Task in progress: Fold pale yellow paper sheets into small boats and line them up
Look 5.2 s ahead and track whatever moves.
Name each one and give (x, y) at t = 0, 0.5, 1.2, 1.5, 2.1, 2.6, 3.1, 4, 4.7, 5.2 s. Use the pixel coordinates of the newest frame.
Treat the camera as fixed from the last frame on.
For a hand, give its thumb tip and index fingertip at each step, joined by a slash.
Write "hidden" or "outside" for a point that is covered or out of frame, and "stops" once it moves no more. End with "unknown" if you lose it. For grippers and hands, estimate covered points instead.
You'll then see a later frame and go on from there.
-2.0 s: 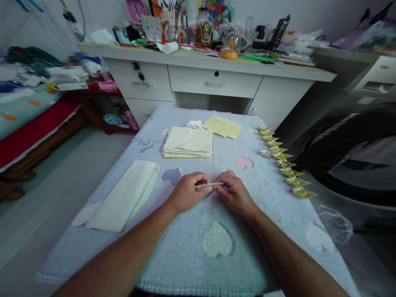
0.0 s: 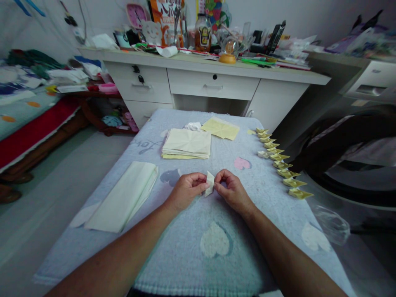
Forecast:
right hand: (214, 185)/(217, 185) (211, 185)/(215, 185) (212, 188)/(217, 187) (212, 188)/(214, 187) (213, 188)/(215, 189) (214, 188)/(214, 190) (216, 187)/(215, 190) (212, 194)/(214, 189) (213, 190)/(215, 185) (213, 193)/(214, 182)

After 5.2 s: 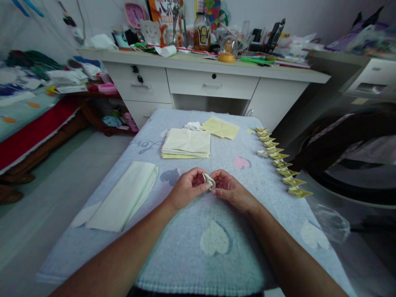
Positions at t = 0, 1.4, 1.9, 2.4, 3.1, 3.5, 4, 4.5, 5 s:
small pale yellow paper boat: (209, 181) (209, 179) (217, 169) (211, 177) (207, 177) (208, 177) (208, 176) (207, 176) (231, 164)
left hand: (211, 185)/(208, 178) (203, 178)/(203, 176) (198, 171)/(200, 169) (208, 185)/(204, 165) (202, 181)/(205, 172) (202, 181)/(204, 173) (196, 184)/(204, 172) (197, 180)/(204, 173) (196, 179)/(201, 170)
right hand: (212, 192)/(213, 181) (221, 181)/(219, 181) (226, 173)/(228, 174) (221, 178)/(224, 179) (214, 182)/(216, 180) (218, 181)/(215, 180) (220, 184)/(216, 175) (222, 181)/(217, 174) (247, 166)/(243, 165)

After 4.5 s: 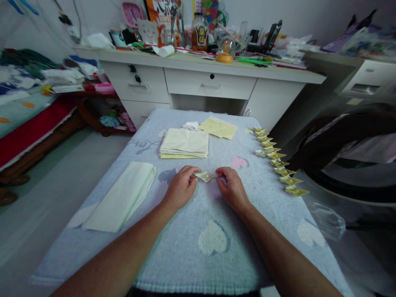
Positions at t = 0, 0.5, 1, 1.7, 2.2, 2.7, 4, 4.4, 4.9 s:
small pale yellow paper boat: (205, 176) (228, 163) (261, 139) (260, 145) stops
left hand: (195, 180)/(202, 172) (194, 179)/(199, 170) (195, 179)/(200, 173) (195, 180)/(200, 174) (196, 181)/(201, 175) (196, 181)/(201, 175) (196, 182)/(202, 176) (195, 180)/(200, 175) (194, 178)/(193, 160)
right hand: (221, 180)/(215, 174) (244, 165)/(240, 165) (273, 141)/(269, 140) (271, 144)/(266, 143) (259, 156)/(256, 156) (247, 163)/(248, 163) (210, 150)/(211, 142) (202, 150)/(201, 153) (199, 152)/(200, 153)

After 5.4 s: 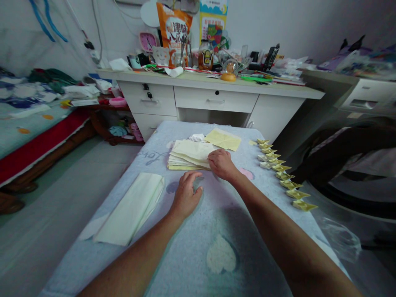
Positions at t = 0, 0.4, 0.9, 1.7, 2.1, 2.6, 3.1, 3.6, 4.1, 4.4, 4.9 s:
creased pale yellow paper sheet: (194, 150) (199, 154) (215, 183) (223, 206) (224, 203) (225, 198) (224, 195) (221, 190) stops
left hand: (199, 188)/(203, 175) (200, 187)/(190, 165) (203, 198)/(211, 196) (201, 209)/(209, 211) (205, 206)/(207, 209) (207, 202)/(207, 204) (212, 207)/(210, 204) (208, 201)/(210, 201) (206, 196)/(203, 173) (205, 197)/(211, 187) (205, 197)/(210, 189)
right hand: (210, 161)/(209, 165) (216, 166)/(216, 169) (229, 171)/(225, 172) (213, 164)/(209, 165) (216, 160)/(210, 160) (245, 199)/(231, 180) (238, 200)/(231, 194) (234, 199)/(231, 199) (232, 195)/(236, 203) (232, 197)/(237, 203) (232, 197)/(236, 197)

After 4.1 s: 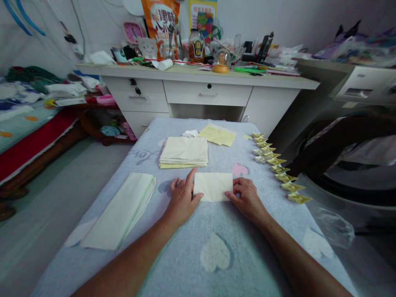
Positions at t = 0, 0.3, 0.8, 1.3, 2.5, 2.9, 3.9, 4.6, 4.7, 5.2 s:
left hand: (200, 193)/(197, 170) (199, 194)/(205, 184) (200, 195)/(204, 186) (199, 194)/(206, 186) (207, 200)/(213, 187) (206, 200)/(213, 187) (202, 187)/(203, 174) (206, 187)/(206, 185) (207, 188)/(206, 186) (201, 182)/(197, 190)
right hand: (227, 192)/(231, 199) (227, 193)/(232, 199) (227, 194)/(231, 193) (228, 194)/(218, 185) (220, 203)/(217, 187) (220, 203)/(217, 187) (223, 195)/(225, 179) (231, 186)/(230, 176) (232, 185)/(229, 179) (231, 187)/(226, 186)

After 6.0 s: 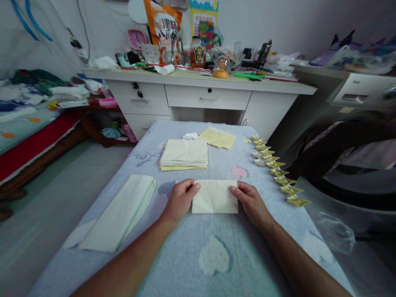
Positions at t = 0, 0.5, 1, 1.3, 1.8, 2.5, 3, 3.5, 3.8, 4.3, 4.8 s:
creased pale yellow paper sheet: (215, 196) (215, 196) (215, 199) (215, 200) (214, 199) (214, 199) (213, 200) (215, 200) (216, 200) (217, 203) (220, 190)
left hand: (200, 185)/(197, 193) (200, 185)/(196, 194) (201, 188)/(200, 195) (200, 190)/(200, 193) (202, 191)/(208, 183) (213, 211)/(212, 194) (203, 216)/(210, 194) (197, 216)/(210, 196) (205, 211)/(206, 181) (204, 207)/(203, 174) (211, 197)/(197, 169)
right hand: (231, 188)/(231, 195) (232, 188)/(234, 198) (230, 188)/(235, 198) (228, 190)/(231, 196) (227, 192)/(232, 197) (220, 200)/(222, 195) (212, 212)/(223, 191) (239, 212)/(236, 180) (224, 200)/(226, 181) (229, 195)/(229, 194) (234, 186)/(233, 180)

